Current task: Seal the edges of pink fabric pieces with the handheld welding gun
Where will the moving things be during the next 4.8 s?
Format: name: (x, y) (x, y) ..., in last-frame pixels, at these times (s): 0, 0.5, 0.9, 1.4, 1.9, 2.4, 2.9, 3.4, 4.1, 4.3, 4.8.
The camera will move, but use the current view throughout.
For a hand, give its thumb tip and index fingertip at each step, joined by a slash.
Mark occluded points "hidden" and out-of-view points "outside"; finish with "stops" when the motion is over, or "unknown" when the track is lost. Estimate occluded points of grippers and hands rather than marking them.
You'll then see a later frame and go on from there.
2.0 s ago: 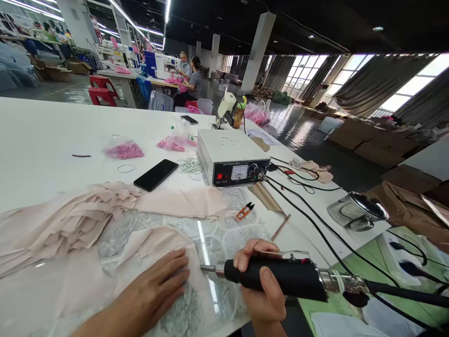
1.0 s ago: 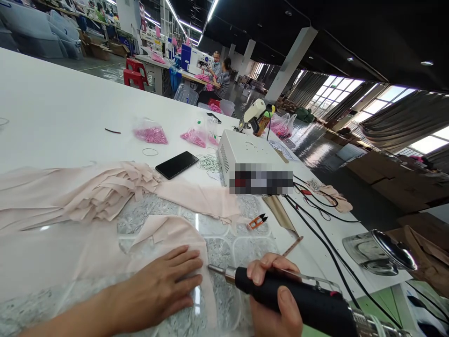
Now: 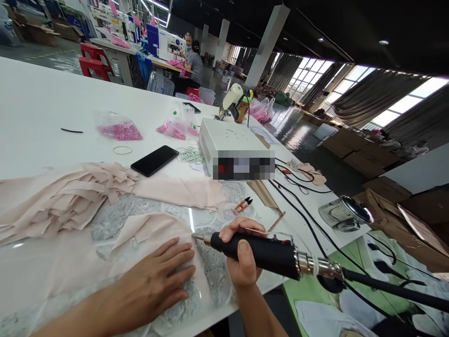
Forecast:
black handheld welding gun: (258, 253) (262, 253) (261, 252) (260, 249) (263, 247) (261, 248) (261, 246) (262, 246) (265, 243) (286, 258) (295, 290)
left hand: (184, 286)/(196, 273) (183, 305)/(204, 282) (180, 326)/(205, 284) (181, 333)/(205, 286) (184, 330)/(204, 288) (190, 331)/(204, 284) (186, 327)/(206, 286) (178, 336)/(209, 289) outside/(204, 286) outside/(203, 285) outside/(206, 293)
right hand: (242, 240)/(241, 230) (243, 239)/(243, 228) (243, 238)/(243, 227) (243, 239)/(243, 226) (238, 235)/(245, 224) (235, 236)/(240, 225) (237, 234)/(243, 225) (238, 232)/(242, 225) (244, 230)/(247, 223) (268, 247)/(265, 235) (281, 284)/(269, 267)

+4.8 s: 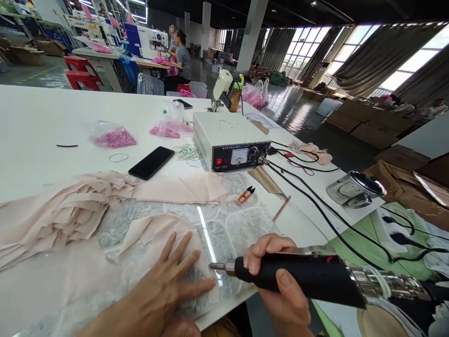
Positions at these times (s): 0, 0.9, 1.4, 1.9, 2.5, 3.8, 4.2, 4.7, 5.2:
black handheld welding gun: (298, 275) (290, 271) (278, 263) (268, 252) (262, 244) (250, 236) (303, 276) (297, 281) (323, 270)
pale pink fabric piece: (157, 243) (158, 241) (158, 240) (157, 240) (159, 240) (156, 241) (153, 242) (176, 247) (188, 241)
right hand: (283, 271)/(270, 255) (270, 266)/(262, 256) (259, 256)/(252, 248) (249, 246)/(244, 236) (245, 236)/(239, 228) (231, 226)/(230, 225) (299, 271)/(281, 255) (278, 266)/(269, 253) (307, 254)/(297, 245)

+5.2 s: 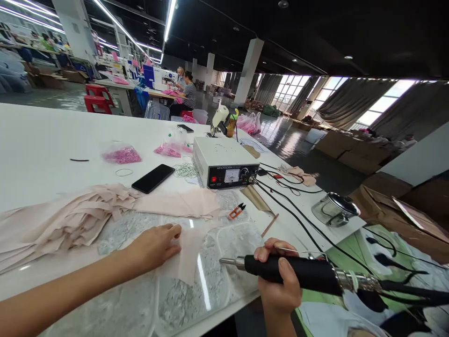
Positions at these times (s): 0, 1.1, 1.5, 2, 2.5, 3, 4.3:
black handheld welding gun: (295, 272) (315, 304) (304, 299) (302, 300) (303, 305) (303, 303) (306, 305)
pale pink fabric piece: (181, 255) (189, 266) (185, 273) (184, 277) (183, 277) (183, 278) (185, 273)
left hand: (178, 249)/(178, 237) (206, 261)/(217, 264) (206, 261)/(215, 263) (207, 273)/(216, 283) (206, 273)/(217, 287) (207, 274)/(219, 289) (207, 277)/(217, 288)
right hand: (283, 259)/(275, 251) (303, 292)/(297, 277) (295, 288)/(288, 273) (293, 290)/(283, 273) (296, 297)/(286, 277) stops

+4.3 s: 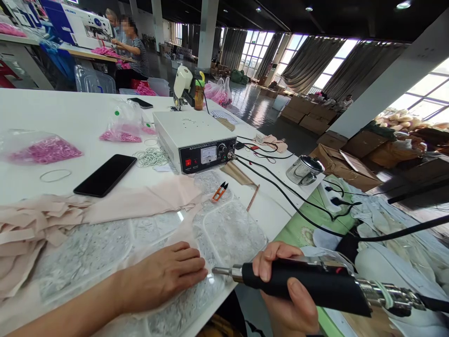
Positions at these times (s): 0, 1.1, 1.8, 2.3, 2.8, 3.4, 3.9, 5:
black handheld welding gun: (304, 283) (303, 286) (307, 289) (315, 291) (307, 282) (288, 273) (288, 271) (269, 256)
pale pink fabric piece: (172, 281) (172, 279) (176, 265) (179, 249) (175, 247) stops
left hand: (198, 275)/(211, 281) (198, 277)/(207, 280) (196, 272)/(214, 276) (178, 268)/(203, 268) (176, 269)/(202, 269) (179, 272)/(201, 271) stops
right hand: (295, 278)/(281, 260) (287, 280)/(275, 266) (283, 285)/(275, 265) (280, 282)/(276, 265) (283, 275)/(273, 260) (260, 269)/(258, 256) (258, 269)/(257, 256) (242, 250)/(242, 242)

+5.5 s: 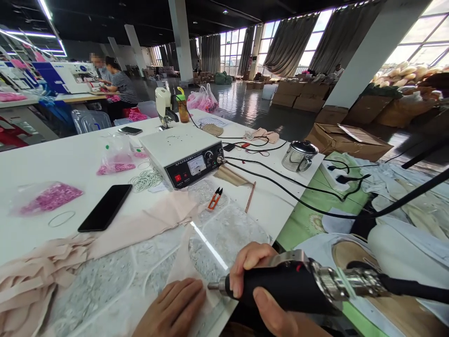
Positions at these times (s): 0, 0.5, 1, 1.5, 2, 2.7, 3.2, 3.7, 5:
black handheld welding gun: (284, 287) (288, 292) (286, 289) (259, 268) (248, 267) (257, 291) (262, 296) (271, 306) (251, 299)
pale pink fabric piece: (184, 281) (188, 301) (192, 296) (191, 307) (187, 309) (186, 316) (182, 317) (187, 307) (188, 320)
left hand: (186, 318)/(206, 295) (180, 301)/(197, 288) (178, 298)/(197, 286) (179, 299)/(196, 289) (180, 300)/(195, 291) (177, 289)/(193, 275) (176, 284)/(188, 269) (176, 290)/(184, 279) (170, 311)/(194, 299)
right hand: (256, 298)/(250, 273) (253, 292)/(246, 271) (260, 301)/(251, 274) (243, 272)/(233, 258) (227, 269)/(223, 259) (240, 296)/(232, 275) (243, 306)/(235, 281) (242, 327)/(234, 289) (248, 314)/(234, 293)

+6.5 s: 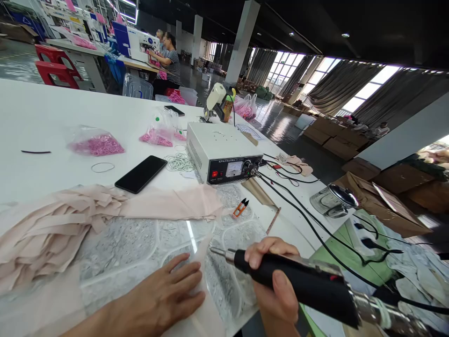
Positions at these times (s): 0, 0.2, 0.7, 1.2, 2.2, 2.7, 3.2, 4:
black handheld welding gun: (295, 282) (278, 260) (280, 257) (284, 257) (294, 259) (289, 263) (288, 256) (283, 252)
pale pink fabric piece: (198, 309) (198, 311) (200, 309) (201, 301) (184, 316) (185, 320) (188, 316) (188, 314)
left hand: (181, 299)/(209, 300) (182, 299)/(209, 299) (182, 287)/(209, 289) (206, 272)/(205, 261) (200, 284)/(205, 253) (200, 281)/(206, 250) (204, 285)/(202, 263) (199, 283)/(203, 262)
right hand: (279, 272)/(273, 256) (263, 250)/(260, 238) (260, 247)/(261, 236) (262, 247)/(264, 236) (278, 248)/(273, 237) (273, 255)/(266, 245) (272, 248)/(267, 236) (266, 244)/(263, 234)

